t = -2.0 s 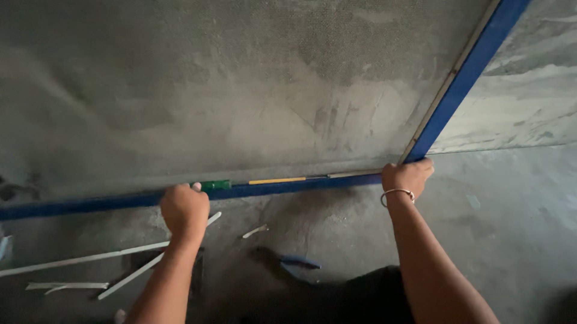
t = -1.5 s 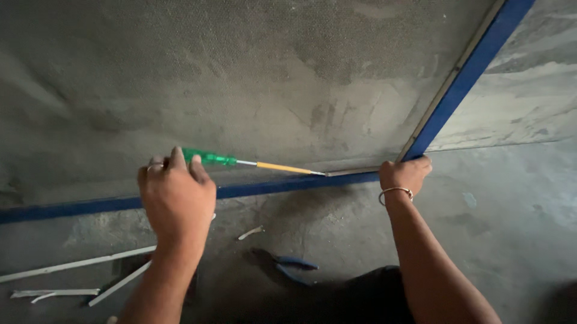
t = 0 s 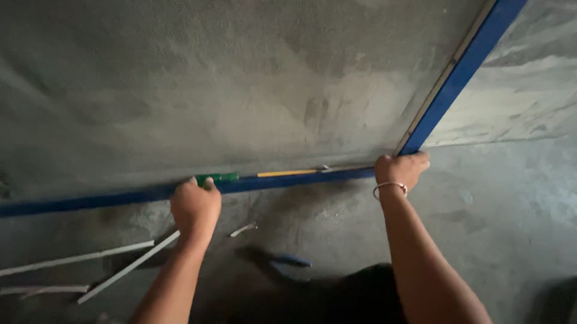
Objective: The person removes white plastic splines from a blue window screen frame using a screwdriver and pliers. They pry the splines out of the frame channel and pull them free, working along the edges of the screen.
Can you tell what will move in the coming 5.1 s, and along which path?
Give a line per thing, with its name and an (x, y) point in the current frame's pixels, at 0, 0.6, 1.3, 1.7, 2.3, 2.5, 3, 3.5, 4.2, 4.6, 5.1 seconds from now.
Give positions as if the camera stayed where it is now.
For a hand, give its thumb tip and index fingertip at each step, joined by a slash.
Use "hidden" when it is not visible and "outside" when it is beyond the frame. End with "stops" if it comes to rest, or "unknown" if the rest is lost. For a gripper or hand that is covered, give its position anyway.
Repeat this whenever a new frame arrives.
green-handled screwdriver: (252, 176) (253, 169) (254, 173) (254, 161) (267, 138) (267, 142) (412, 73) outside (263, 170) (568, 177) outside
blue window screen frame: (239, 90) (243, 89) (242, 87) (244, 87) (240, 84) (245, 82) (243, 78) (241, 72) (237, 70) (241, 73) (255, 69)
short white plastic spline: (350, 167) (350, 167) (350, 167) (350, 167) (357, 160) (358, 161) (384, 148) (374, 154) (360, 161) (416, 160) (392, 161)
left hand: (210, 178)/(199, 183) (197, 169)/(195, 174) (198, 171)/(200, 186) (195, 154)/(195, 170) (203, 123)/(204, 130) (206, 117)/(210, 125) outside outside (210, 165)/(222, 176) outside outside/(533, 60)
right hand: (391, 158)/(417, 155) (393, 159)/(417, 155) (393, 158)/(415, 155) (392, 158)/(415, 155) (402, 155)/(414, 155) (413, 160)/(411, 154) (413, 158)/(410, 152) (409, 152)/(407, 150) (412, 153)/(415, 150) (416, 154)/(419, 152) (407, 151)/(410, 139)

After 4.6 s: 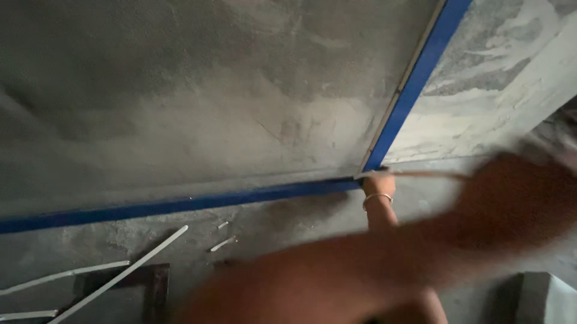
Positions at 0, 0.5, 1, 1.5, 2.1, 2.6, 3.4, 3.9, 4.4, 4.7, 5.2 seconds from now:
green-handled screwdriver: (455, 176) (453, 64) (240, 190) (323, 145) (259, 153) (304, 149) (319, 282) (242, 196) (239, 227) (232, 214) (228, 211)
blue window screen frame: (216, 99) (228, 96) (212, 89) (208, 93) (220, 93) (209, 84) (213, 87) (209, 87) (202, 89) (207, 93) (217, 94)
short white plastic spline: (371, 175) (350, 176) (328, 177) (348, 171) (338, 173) (344, 169) (343, 196) (328, 178) (320, 186) stops
left hand: (575, 187)/(546, 169) (459, 80)/(422, 95) (198, 185)/(206, 193) (302, 122)/(302, 126) (215, 133)/(227, 139) (276, 130)/(279, 144) outside/(302, 317) (202, 193)/(208, 197) (204, 228)/(215, 239) (199, 214)/(169, 202) (322, 191)/(302, 187)
right hand: (371, 169)/(374, 168) (362, 167)/(365, 157) (363, 166)/(364, 160) (366, 163)/(367, 158) (381, 162)/(374, 157) (373, 160)/(369, 154) (369, 160)/(367, 153) (370, 162)/(368, 155) (371, 166)/(368, 160) (370, 168)/(366, 161) (373, 159)/(367, 156)

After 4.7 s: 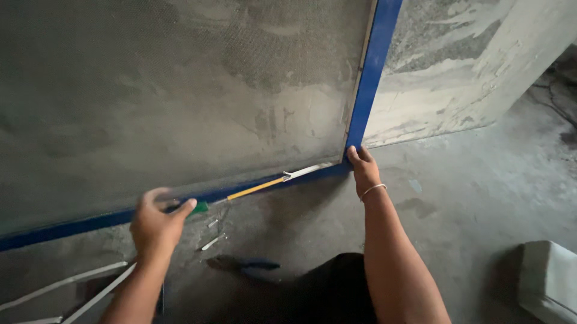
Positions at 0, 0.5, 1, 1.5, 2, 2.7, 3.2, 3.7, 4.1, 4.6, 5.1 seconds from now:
green-handled screwdriver: (223, 200) (219, 197) (310, 119) (223, 181) (240, 218) (254, 155) (264, 112) (280, 125) (232, 240) (221, 156) (276, 138)
blue window screen frame: (191, 95) (201, 94) (210, 101) (209, 100) (206, 100) (202, 98) (208, 104) (200, 103) (198, 103) (194, 106) (193, 107)
short white plastic spline: (307, 170) (310, 168) (316, 165) (322, 163) (311, 172) (310, 172) (309, 173) (308, 174) (307, 174) (313, 161) hidden
left hand: (191, 202)/(165, 194) (302, 172)/(284, 171) (327, 155)/(327, 150) (310, 169)/(306, 171) (299, 180)/(288, 187) (304, 178)/(292, 182) (320, 143)/(318, 142) (318, 154)/(315, 152) (285, 187)/(281, 189) (303, 159)/(299, 159) (312, 157)/(309, 156)
right hand: (350, 147)/(348, 142) (351, 139)/(348, 137) (350, 141)/(343, 140) (347, 138)/(344, 143) (343, 140)/(341, 146) (343, 139)/(340, 145) (345, 141)/(342, 146) (341, 140)/(337, 142) stops

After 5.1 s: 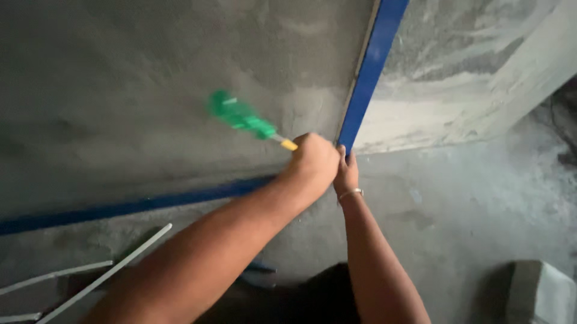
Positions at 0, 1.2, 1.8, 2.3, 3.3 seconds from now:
green-handled screwdriver: (278, 139) (203, 210) (293, 250) (151, 238) (94, 295)
blue window screen frame: (191, 97) (188, 98) (183, 99) (179, 99) (107, 90)
short white plastic spline: hidden (305, 174) (319, 184) (271, 182) (273, 213)
left hand: (314, 162)/(311, 160) (289, 189)/(285, 191) (314, 203)/(309, 199) (236, 202)/(239, 199) (203, 247)/(201, 240)
right hand: (340, 147)/(338, 148) (334, 146)/(332, 149) (333, 148)/(330, 152) (334, 146)/(330, 151) (213, 256)/(210, 237)

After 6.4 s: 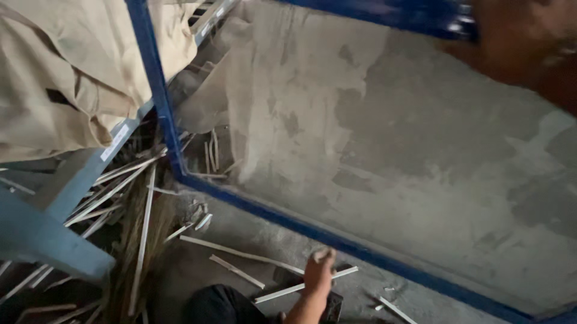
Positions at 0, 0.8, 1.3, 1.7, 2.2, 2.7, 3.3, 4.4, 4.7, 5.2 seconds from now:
green-handled screwdriver: hidden outside outside outside outside (340, 274) (328, 215) (369, 202) (373, 202) (370, 192)
blue-handled pliers: outside outside outside outside outside outside outside (434, 308) outside (408, 190)
blue window screen frame: (379, 144) (537, 168) (439, 166) (433, 186) stops
left hand: (333, 247)/(330, 248) (314, 27)/(270, 8) (287, 74)/(257, 49) (311, 238)/(301, 211) (290, 322)/(291, 315) (299, 254)/(294, 245) (310, 163)/(298, 177) (401, 196)/(375, 208) (400, 200)/(380, 212) (389, 191)/(375, 204)
right hand: (452, 54)/outside outside outside (475, 293)/(485, 284) outside outside/(412, 321) outside (411, 318)/(402, 311) (488, 214)/(487, 199) (447, 193)/(442, 183)

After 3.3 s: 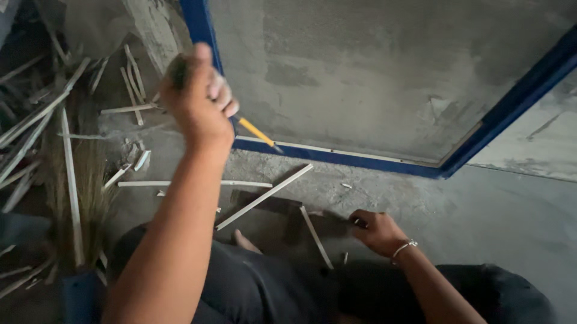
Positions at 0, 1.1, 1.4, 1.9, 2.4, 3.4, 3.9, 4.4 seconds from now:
green-handled screwdriver: (236, 117) (305, 94) (316, 93) (316, 84) (324, 76) (320, 99) (306, 118) (297, 209)
blue-handled pliers: (357, 222) (386, 192) (529, 4) (327, 60) outside (381, 206) stops
blue window screen frame: (361, 67) (361, 67) (361, 67) (361, 67) (361, 67) (369, 47) (362, 59) (361, 63)
left hand: (203, 54)/(202, 79) (338, 77)/(312, 99) (340, 83)/(322, 103) (331, 77)/(320, 96) (336, 72)/(323, 91) (240, 138)/(214, 129) (246, 140)/(230, 140) (246, 140)/(228, 141)
right hand: (355, 229)/(356, 224) (373, 202)/(367, 198) (430, 73)/(430, 53) (386, 59)/(382, 48) outside (374, 156)/(382, 148) (282, 62)/(279, 83) (271, 270)/(261, 257)

